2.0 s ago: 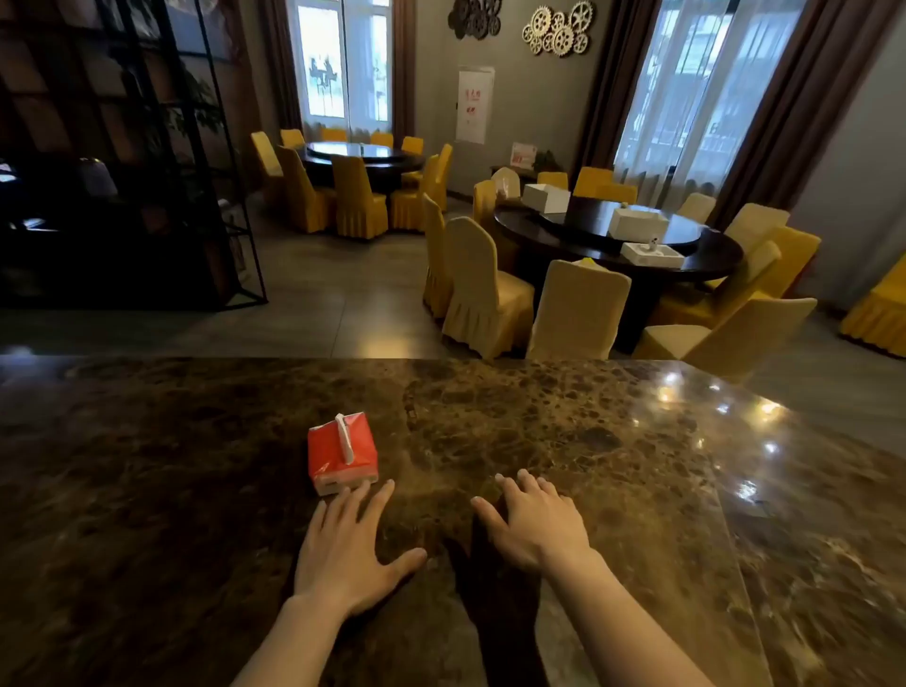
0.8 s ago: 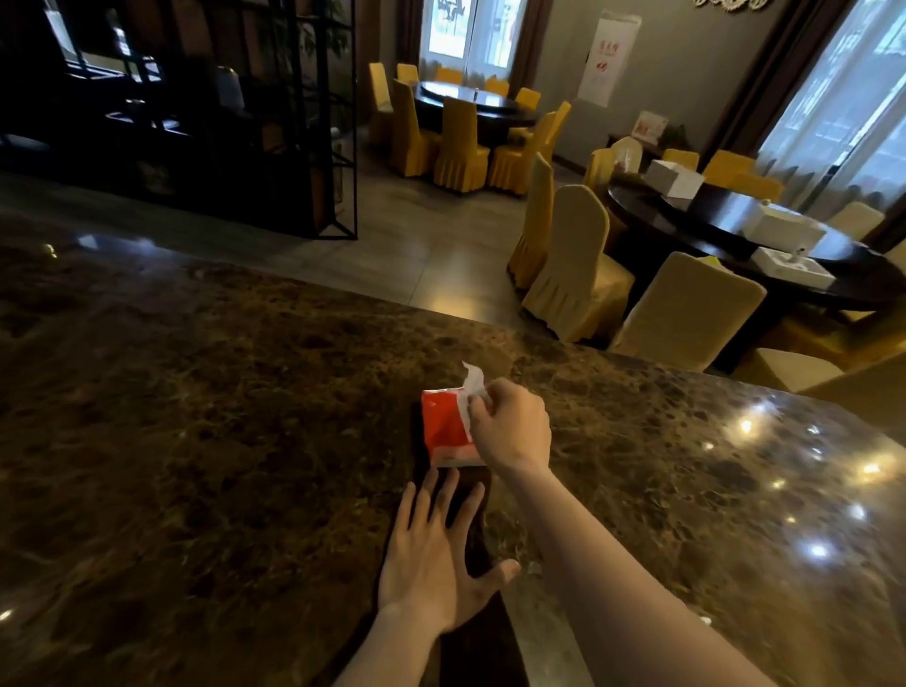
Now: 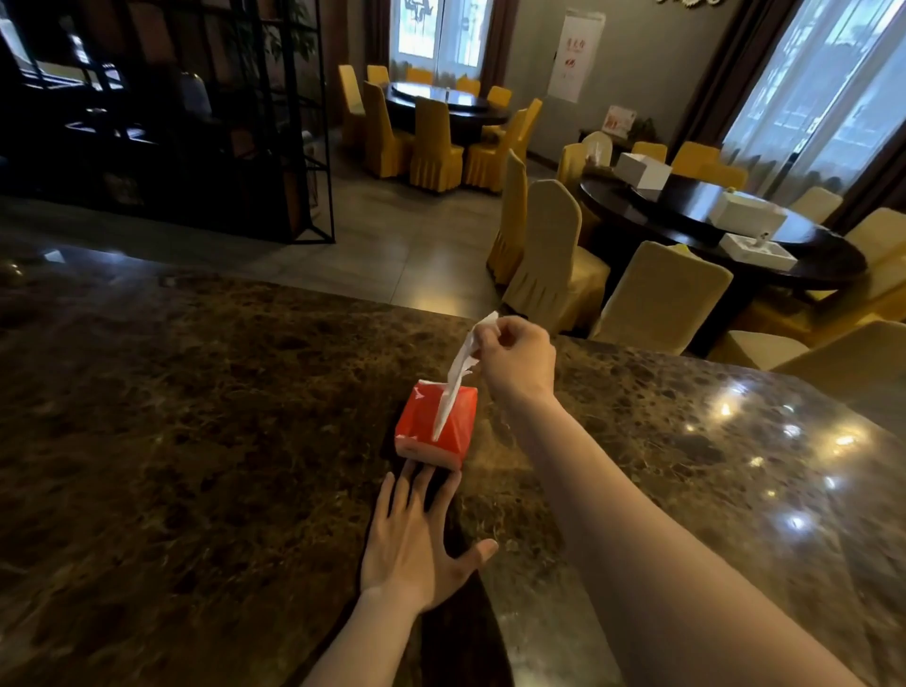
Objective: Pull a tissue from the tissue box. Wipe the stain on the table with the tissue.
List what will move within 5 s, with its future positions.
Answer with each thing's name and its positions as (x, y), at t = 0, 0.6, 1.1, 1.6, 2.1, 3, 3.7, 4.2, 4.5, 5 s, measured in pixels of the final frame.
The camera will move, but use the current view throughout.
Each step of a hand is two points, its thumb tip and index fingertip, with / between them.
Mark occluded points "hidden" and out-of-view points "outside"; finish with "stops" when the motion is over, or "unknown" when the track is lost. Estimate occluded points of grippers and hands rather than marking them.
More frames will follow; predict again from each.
white tissue: (460, 371) (676, 499) (746, 574) (633, 569) (636, 575) (635, 574) (628, 579) (695, 582) (680, 579) (633, 567)
left hand: (495, 538)/(454, 459) (505, 544)/(468, 474) (562, 556)/(533, 484) (564, 555)/(532, 484) (565, 556)/(534, 483) (530, 543)/(506, 478) stops
right hand: (483, 324)/(474, 335) (773, 466)/(752, 463) (688, 549)/(684, 554) (610, 574)/(614, 528) (617, 584)/(616, 542) (616, 590)/(613, 542) (611, 607)/(597, 553) (721, 615)/(716, 608) (695, 639)/(675, 578) (626, 604)/(613, 574)

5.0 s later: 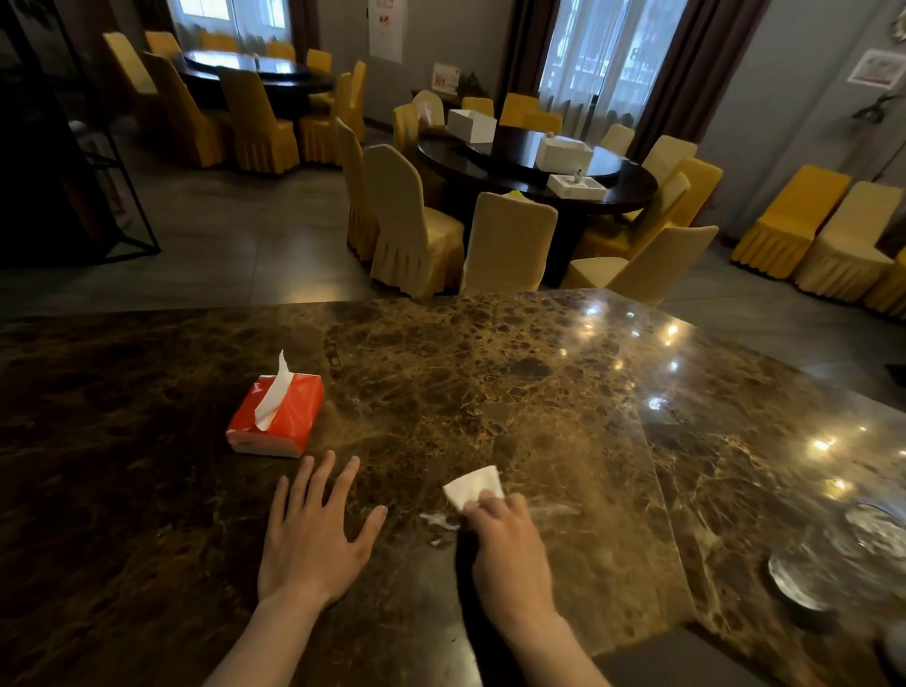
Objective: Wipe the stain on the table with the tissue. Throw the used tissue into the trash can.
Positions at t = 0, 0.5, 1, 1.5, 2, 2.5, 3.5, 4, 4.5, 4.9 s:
white tissue: (476, 490) (493, 492) (458, 487) (426, 507) (515, 496) (474, 513) (487, 518) (406, 574) outside hidden
left hand: (378, 504)/(351, 455) (380, 503)/(351, 454) (382, 501)/(355, 451) (378, 505)/(353, 454) (378, 503)/(353, 454) (380, 504)/(352, 454) (378, 504)/(352, 455) (338, 538)/(309, 477) (212, 613)/(175, 542) (209, 617)/(176, 548)
right hand: (472, 524)/(460, 502) (487, 519)/(478, 501) (451, 520)/(445, 501) (418, 547)/(409, 531) (517, 515)/(513, 507) (469, 529)/(461, 527) (506, 529)/(484, 507) (418, 588)/(399, 555) outside outside

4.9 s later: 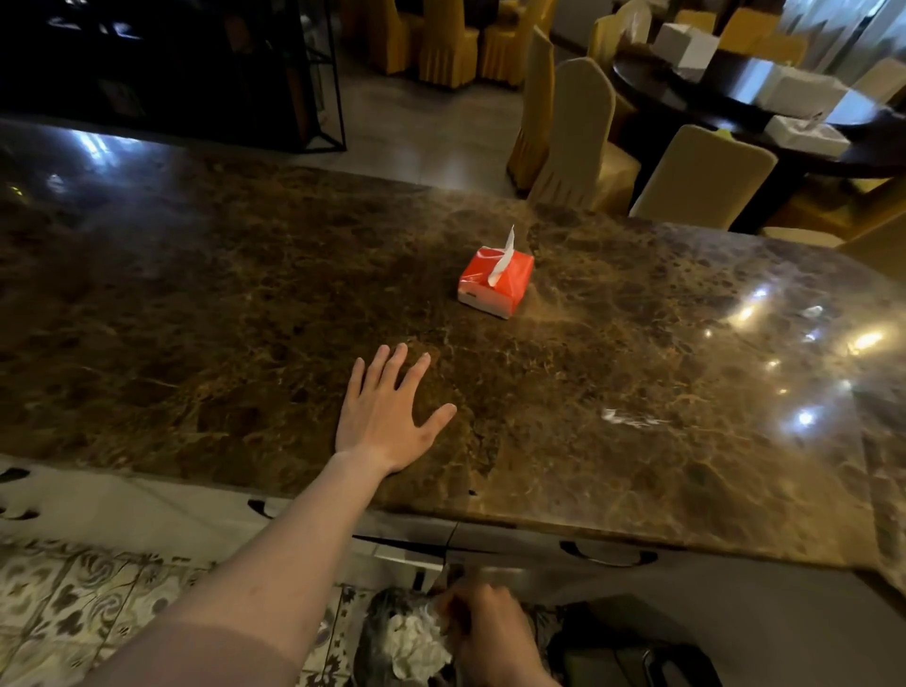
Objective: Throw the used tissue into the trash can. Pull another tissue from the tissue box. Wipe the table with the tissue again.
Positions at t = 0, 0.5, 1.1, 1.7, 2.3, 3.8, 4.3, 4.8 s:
red tissue pack: (495, 282) (495, 282) (495, 282) (495, 282) (525, 292) stops
white tissue: (503, 259) (503, 259) (503, 259) (505, 254) (534, 227) (710, 408) (719, 414) (665, 397)
left hand: (451, 400)/(425, 351) (455, 397)/(425, 346) (544, 371)/(518, 317) (542, 370)/(518, 322) stops
right hand: (451, 615)/(432, 606) (476, 524)/(475, 530) (547, 281)/(545, 259) (522, 230)/(521, 220) (564, 191)/(569, 185) (671, 428)/(684, 397) (690, 437)/(700, 402) (642, 429)/(648, 388)

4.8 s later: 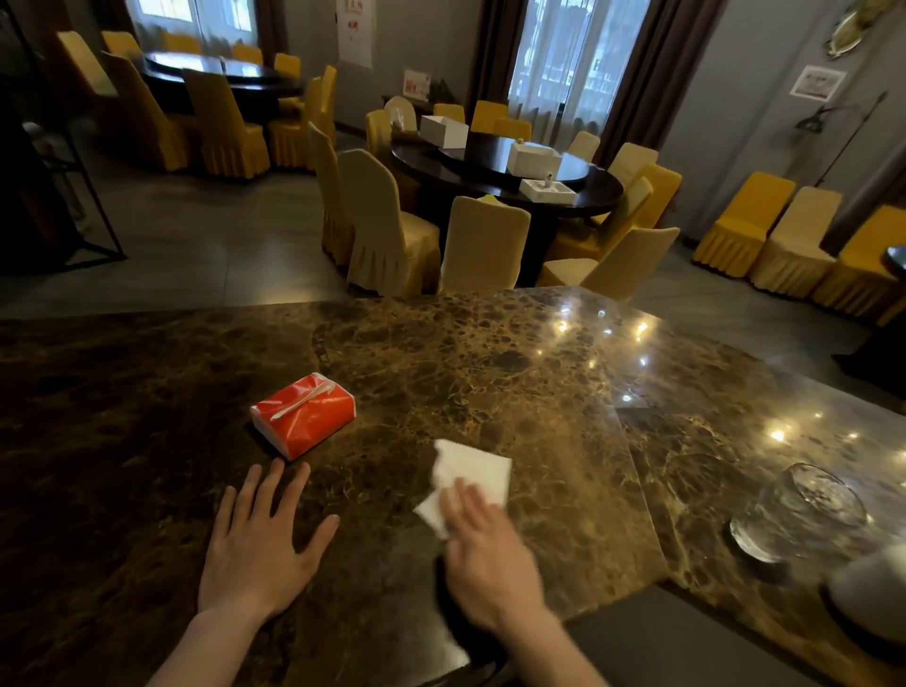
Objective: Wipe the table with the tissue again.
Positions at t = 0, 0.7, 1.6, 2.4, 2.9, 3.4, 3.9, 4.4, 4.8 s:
white tissue: (466, 483) (505, 475) (477, 474) (430, 487) (433, 501) (420, 514) (499, 486) (528, 484) (460, 498)
right hand: (449, 532)/(448, 481) (486, 512)/(490, 469) (472, 507)/(452, 486) (429, 524)/(421, 531) (423, 527)/(418, 528) (415, 548)/(404, 542) (499, 502)/(490, 504) (526, 507)/(513, 494) (469, 503)/(461, 475)

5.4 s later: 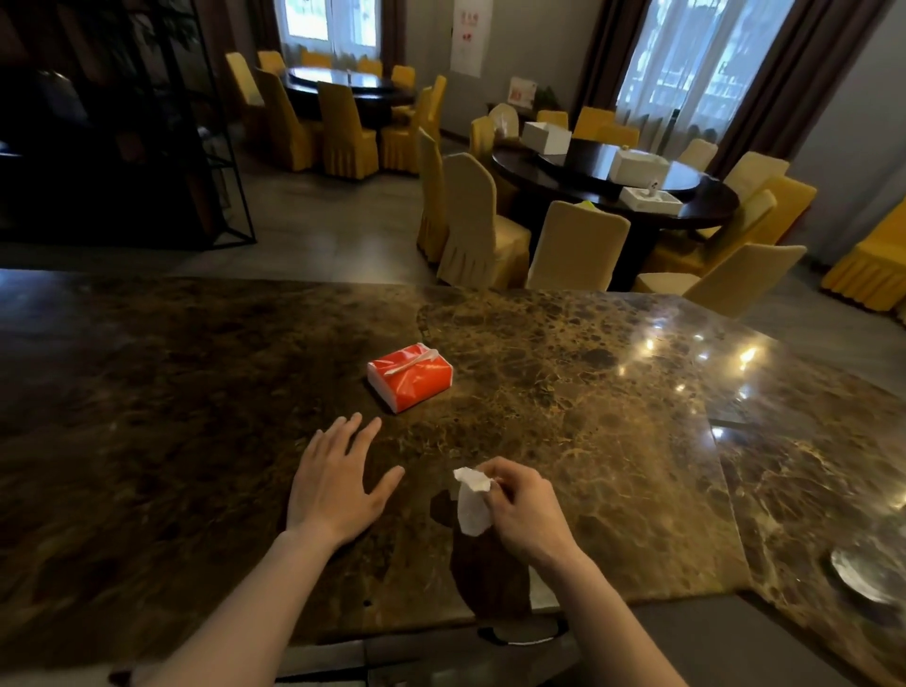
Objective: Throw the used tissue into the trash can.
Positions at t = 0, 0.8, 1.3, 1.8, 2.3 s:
white tissue: (473, 500) outside outside hidden hidden
left hand: (402, 461)/(375, 413) (338, 510)/(312, 458) stops
right hand: (487, 480)/(467, 480) outside outside outside (330, 668)/(338, 672)

